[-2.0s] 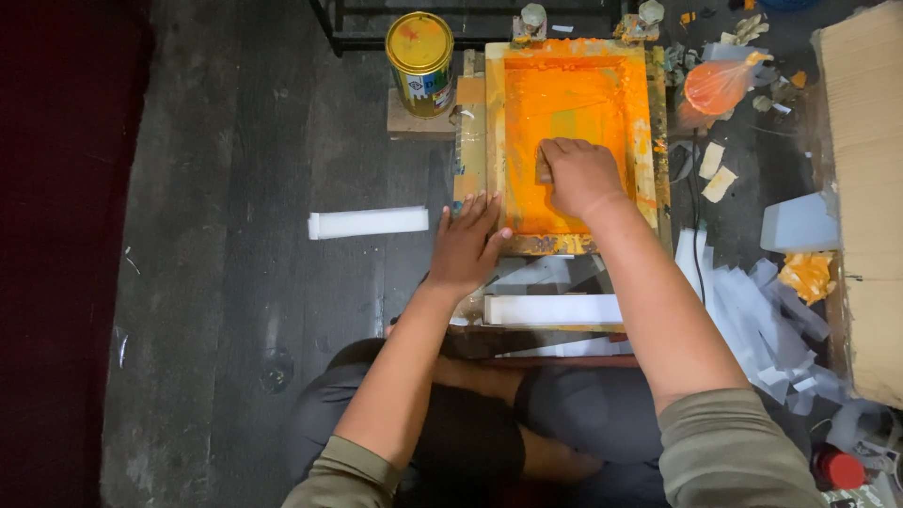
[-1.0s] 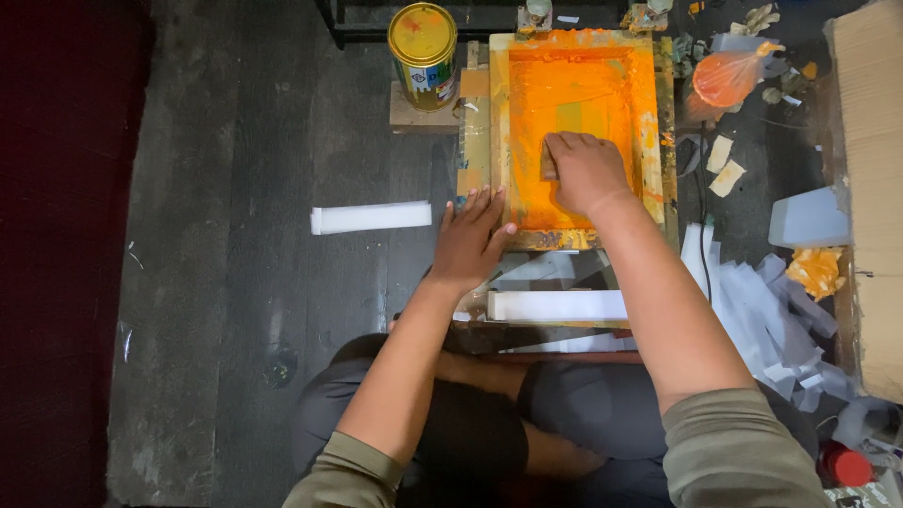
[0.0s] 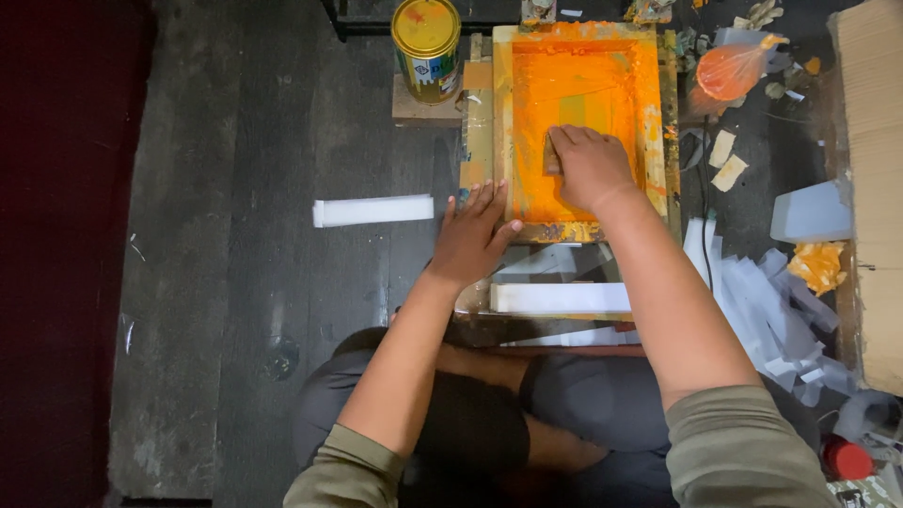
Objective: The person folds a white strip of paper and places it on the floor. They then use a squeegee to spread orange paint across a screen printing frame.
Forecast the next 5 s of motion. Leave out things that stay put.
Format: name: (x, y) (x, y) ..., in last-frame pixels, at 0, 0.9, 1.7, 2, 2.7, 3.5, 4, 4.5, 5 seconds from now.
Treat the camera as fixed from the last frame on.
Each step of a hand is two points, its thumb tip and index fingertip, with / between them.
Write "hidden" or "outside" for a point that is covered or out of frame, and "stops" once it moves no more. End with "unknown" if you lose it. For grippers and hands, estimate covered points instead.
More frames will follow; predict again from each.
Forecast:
small wooden squeegee: (555, 152) (563, 216) (565, 158) (553, 136) (563, 219) (555, 142) (563, 211) (559, 128) (555, 201)
left hand: (520, 222)/(505, 183) (524, 231)/(504, 186) (520, 228)/(504, 188) (516, 216)/(504, 181) (521, 245)/(503, 199) (516, 219)/(503, 181) (523, 251)/(505, 203) (519, 219)/(505, 181) (519, 238)/(505, 196)
right hand: (572, 177)/(554, 131) (585, 232)/(560, 193) (587, 169)/(557, 146) (571, 149)/(550, 120) (582, 237)/(555, 205) (571, 156)/(550, 124) (585, 224)/(561, 216) (573, 140)/(556, 131) (571, 220)/(552, 189)

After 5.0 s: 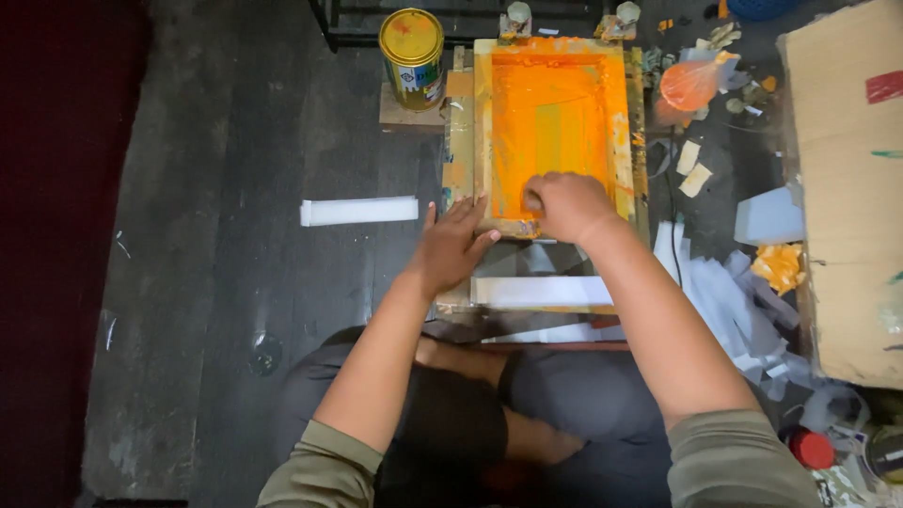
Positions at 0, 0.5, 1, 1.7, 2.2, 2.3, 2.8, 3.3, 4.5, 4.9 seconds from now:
small wooden squeegee: (533, 200) (536, 167) (528, 143) (537, 206) (531, 134) (530, 137) (535, 214) (543, 148) (543, 180) (535, 129)
left hand: (499, 233)/(487, 195) (501, 233)/(486, 194) (497, 215)/(485, 179) (498, 246)/(486, 206) (487, 208)/(480, 179) (491, 211)/(481, 176) (494, 242)/(484, 205) (498, 217)/(486, 181) (497, 233)/(487, 202) (497, 209)/(488, 175)
right hand: (548, 218)/(530, 190) (556, 178)/(535, 174) (544, 163)/(525, 130) (551, 220)/(532, 203) (543, 144)/(526, 126) (543, 153)/(526, 127) (553, 228)/(528, 201) (561, 161)/(535, 144) (560, 190)/(536, 179) (546, 144)/(525, 116)

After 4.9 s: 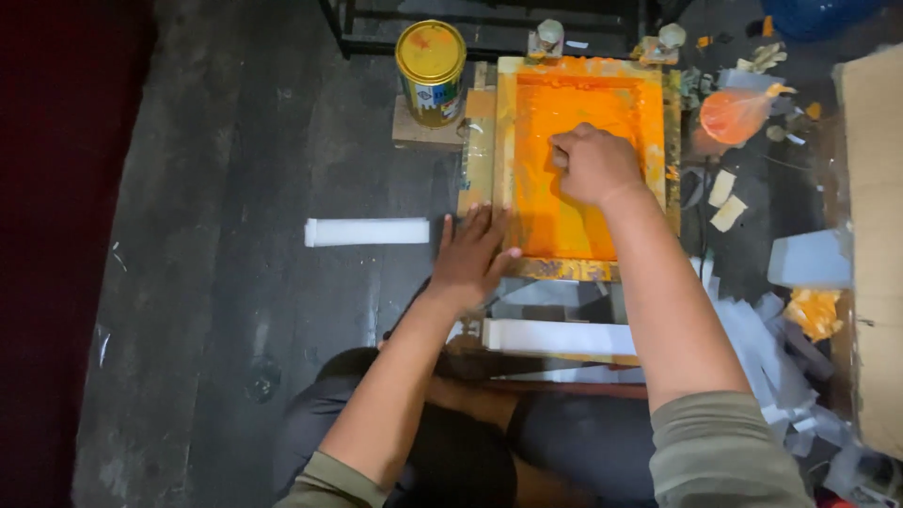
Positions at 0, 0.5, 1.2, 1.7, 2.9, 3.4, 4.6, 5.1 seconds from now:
small wooden squeegee: (562, 157) (559, 236) (573, 190) (559, 201) (552, 178) (554, 249) (555, 255) (562, 191)
left hand: (517, 246)/(508, 206) (515, 280)/(506, 244) (521, 255)/(507, 213) (515, 259)/(505, 216) (517, 248)/(506, 208) (515, 281)/(501, 244) (514, 278)/(503, 247) (515, 260)/(506, 224)
right hand: (573, 174)/(551, 142) (574, 261)/(550, 222) (593, 174)/(572, 170) (574, 213)/(554, 201) (563, 192)/(545, 157) (564, 264)/(550, 246) (574, 274)/(552, 239) (579, 205)/(559, 190)

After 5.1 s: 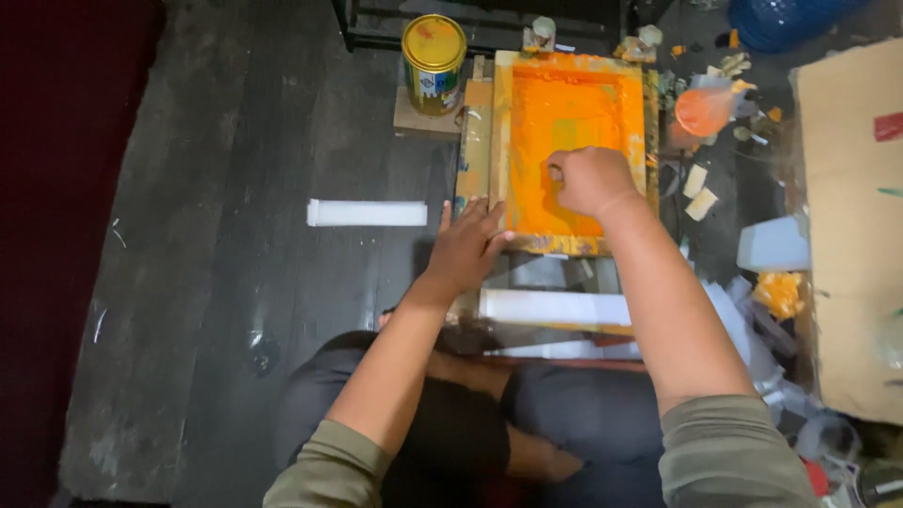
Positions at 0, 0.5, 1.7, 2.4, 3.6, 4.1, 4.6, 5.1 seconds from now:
small wooden squeegee: (556, 174) (543, 184) (548, 162) (554, 207) (657, 259) (630, 234) (619, 240) (615, 242)
left hand: (514, 234)/(505, 202) (512, 228)/(502, 197) (513, 216)/(500, 181) (510, 242)/(495, 210) (505, 262)/(493, 238) (513, 257)/(499, 230) stops
right hand: (571, 186)/(553, 173) (557, 206)/(543, 177) (558, 182)/(543, 149) (566, 222)/(548, 203) (656, 276)/(655, 233) (636, 249)/(629, 208) (597, 259)/(611, 216) (596, 264)/(607, 219)

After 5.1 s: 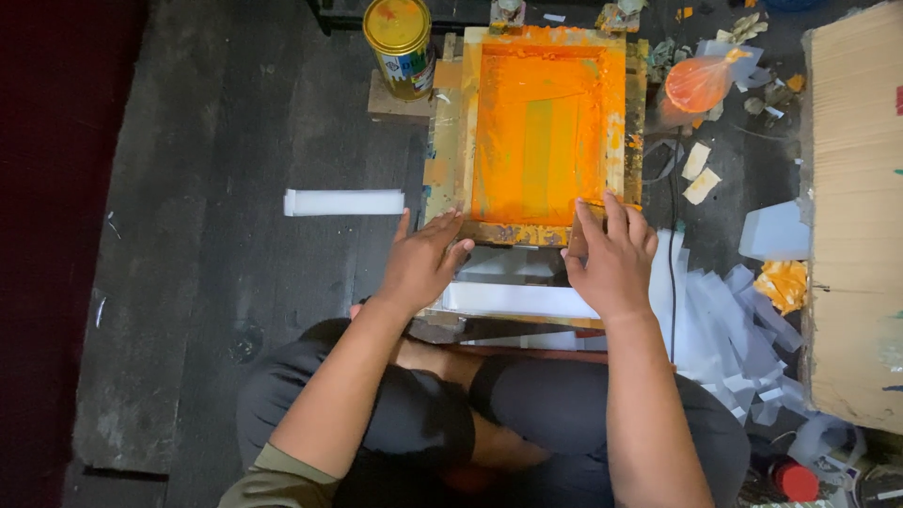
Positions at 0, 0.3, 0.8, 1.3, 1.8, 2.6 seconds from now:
right hand: (567, 253)/(579, 206) (571, 255)/(574, 208) (571, 254)/(558, 219) (582, 250)/(569, 218) (576, 252)/(568, 216) (574, 251)/(575, 205)

